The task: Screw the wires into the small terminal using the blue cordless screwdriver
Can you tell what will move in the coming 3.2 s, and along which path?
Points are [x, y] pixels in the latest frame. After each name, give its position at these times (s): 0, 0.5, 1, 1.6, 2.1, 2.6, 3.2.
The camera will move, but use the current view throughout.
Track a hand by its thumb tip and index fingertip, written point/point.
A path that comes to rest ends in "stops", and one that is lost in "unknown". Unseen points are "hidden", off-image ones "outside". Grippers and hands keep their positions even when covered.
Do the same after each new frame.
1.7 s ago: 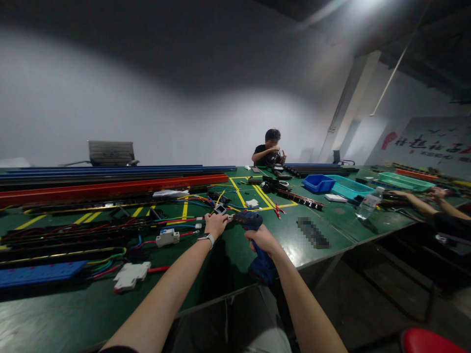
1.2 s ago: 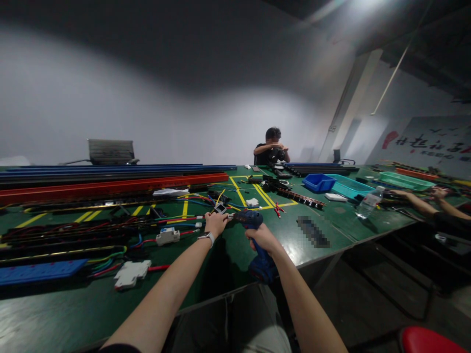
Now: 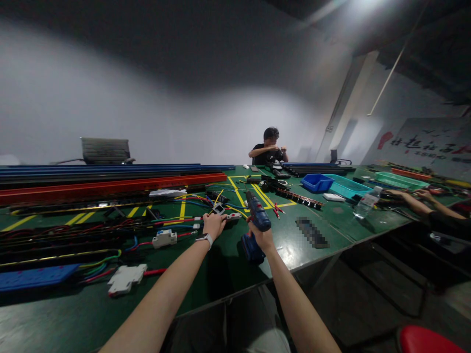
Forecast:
black smartphone: [311, 232] [311, 232] [307, 228] [315, 220] [310, 224] [314, 225] [314, 227]
right hand: [250, 222]/[249, 220] [287, 227]/[287, 216] [307, 232]/[314, 229] [328, 220]/[313, 215] [319, 223]/[307, 216] [321, 221]/[311, 217] [322, 220]/[308, 220]

